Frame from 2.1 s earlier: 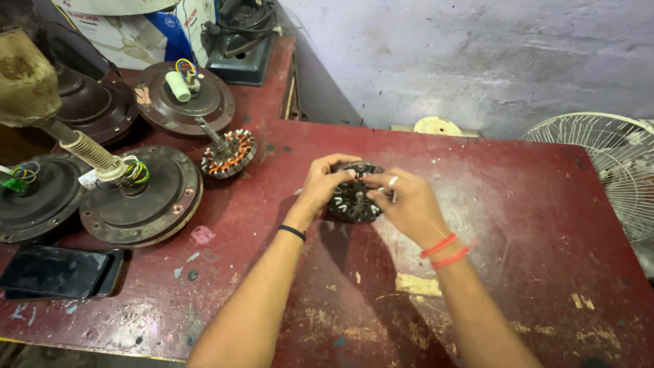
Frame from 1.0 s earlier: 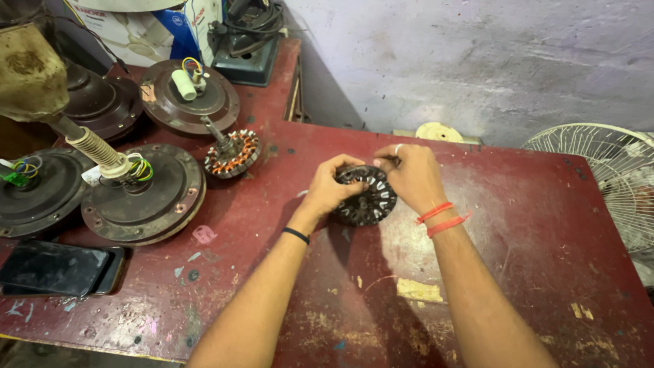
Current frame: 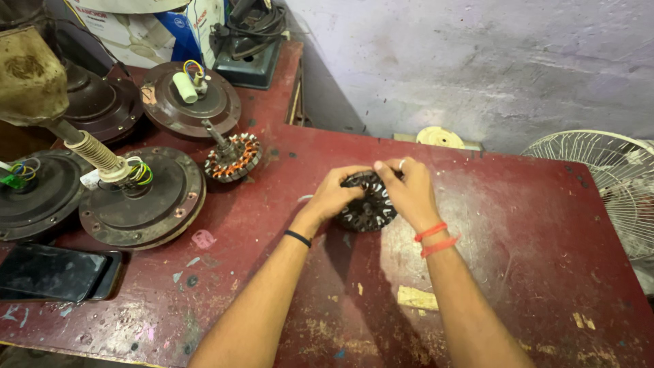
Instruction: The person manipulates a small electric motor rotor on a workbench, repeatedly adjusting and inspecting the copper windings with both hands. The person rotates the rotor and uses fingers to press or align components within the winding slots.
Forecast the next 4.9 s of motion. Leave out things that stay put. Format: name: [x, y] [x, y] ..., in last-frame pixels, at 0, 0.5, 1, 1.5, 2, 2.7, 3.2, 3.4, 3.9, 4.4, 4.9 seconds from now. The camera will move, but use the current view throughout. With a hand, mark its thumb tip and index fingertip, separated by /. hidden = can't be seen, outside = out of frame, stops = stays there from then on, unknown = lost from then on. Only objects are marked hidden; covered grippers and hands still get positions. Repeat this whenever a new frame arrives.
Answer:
left hand: [360, 193]/[372, 174] [352, 191]/[367, 161] [352, 178]/[363, 175] [352, 179]/[359, 177] [365, 193]/[361, 182] [361, 186]/[362, 174] [361, 185]/[361, 174] [361, 185]/[363, 177] [367, 183]/[367, 176] [363, 183]/[362, 175] [364, 200]/[346, 187]
right hand: [378, 164]/[382, 166] [376, 186]/[366, 178] [372, 190]/[368, 182] [370, 206]/[369, 202] [367, 244]/[363, 240] [381, 165]/[374, 158] [372, 186]/[375, 170] [374, 185]/[376, 173] [376, 186]/[376, 174] [374, 186]/[371, 177] [372, 188]/[369, 182]

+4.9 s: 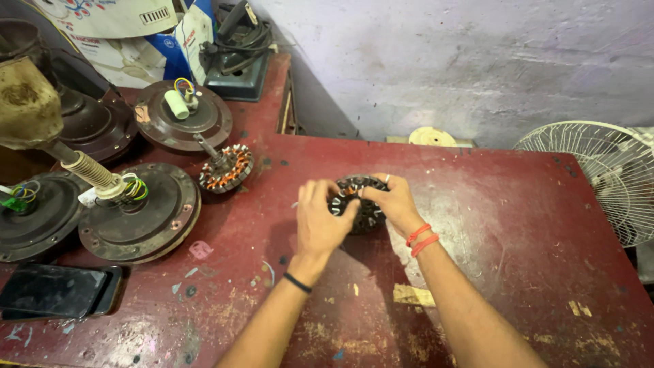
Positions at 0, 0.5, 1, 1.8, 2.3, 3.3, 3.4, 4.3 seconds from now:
left hand: [355, 204]/[336, 193] [357, 226]/[344, 237] [345, 264]/[346, 265] [342, 182]/[345, 192] [348, 187]/[349, 200] [348, 203]/[348, 217] [349, 203]/[348, 217] [337, 207]/[340, 225]
right hand: [363, 192]/[360, 186] [358, 194]/[358, 169] [357, 195]/[352, 187] [360, 197]/[361, 182] [361, 194]/[366, 167] [360, 196]/[354, 177] stops

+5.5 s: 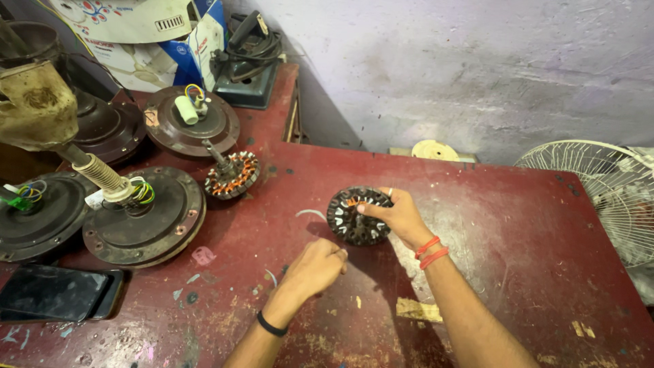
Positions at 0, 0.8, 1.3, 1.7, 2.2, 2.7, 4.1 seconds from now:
left hand: [343, 251]/[338, 272] [358, 273]/[348, 271] [356, 215]/[355, 221] [344, 237]/[344, 235] [343, 294]/[346, 298] [347, 202]/[350, 215] [352, 196]/[352, 205]

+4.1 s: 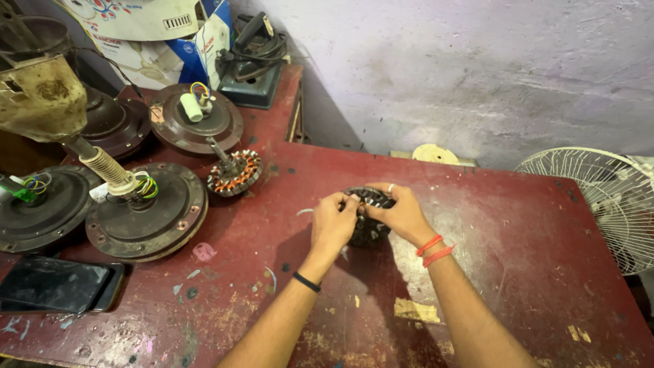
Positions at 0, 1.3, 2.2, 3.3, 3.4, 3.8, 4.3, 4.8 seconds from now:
left hand: [354, 196]/[353, 205] [351, 224]/[351, 237] [348, 241]/[345, 252] [361, 229]/[361, 240] [355, 234]/[359, 241] [367, 290]/[366, 294] [379, 255]/[372, 271] [355, 185]/[358, 202]
right hand: [363, 208]/[365, 191] [364, 204]/[362, 199] [362, 207]/[360, 201] [361, 206]/[362, 206] [362, 207]/[362, 204] [359, 218]/[359, 205] [359, 218]/[360, 208] [370, 208]/[372, 201]

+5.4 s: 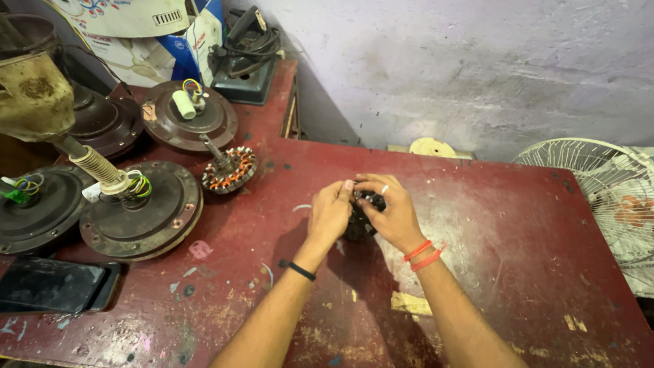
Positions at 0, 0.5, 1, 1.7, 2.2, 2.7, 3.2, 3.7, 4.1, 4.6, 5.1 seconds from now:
left hand: [348, 181]/[352, 200] [339, 192]/[347, 203] [341, 187]/[347, 199] [348, 197]/[353, 203] [345, 211]/[347, 221] [346, 225]/[348, 232] [351, 239]/[352, 247] [342, 196]/[336, 178] [358, 201]/[355, 191] [359, 186]/[354, 179] [350, 199]/[347, 187]
right hand: [362, 202]/[358, 188] [358, 201]/[358, 179] [357, 192]/[365, 179] [361, 200]/[358, 187] [359, 207]/[356, 198] [355, 199]/[353, 196] [360, 202]/[357, 199] [364, 200]/[361, 194] [367, 202]/[364, 196] [368, 190]/[367, 182] [358, 202]/[360, 194]

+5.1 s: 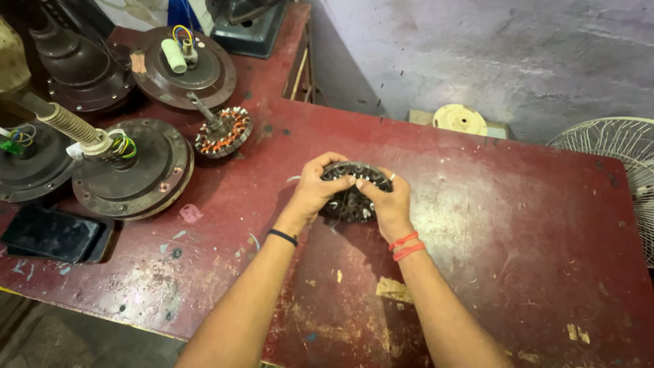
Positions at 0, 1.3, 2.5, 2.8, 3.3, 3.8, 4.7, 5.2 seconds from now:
left hand: [351, 181]/[349, 167] [352, 179]/[354, 167] [361, 179]/[362, 169] [358, 177]/[361, 169] [360, 177]/[362, 168] [356, 175]/[364, 166] [372, 257]/[369, 267] [345, 170]/[348, 182]
right hand: [360, 183]/[363, 175] [370, 193]/[361, 181] [351, 295]/[336, 298] [366, 202]/[358, 195] [326, 342]/[321, 344] [381, 197]/[361, 191] [361, 205]/[354, 196] [364, 195]/[367, 184]

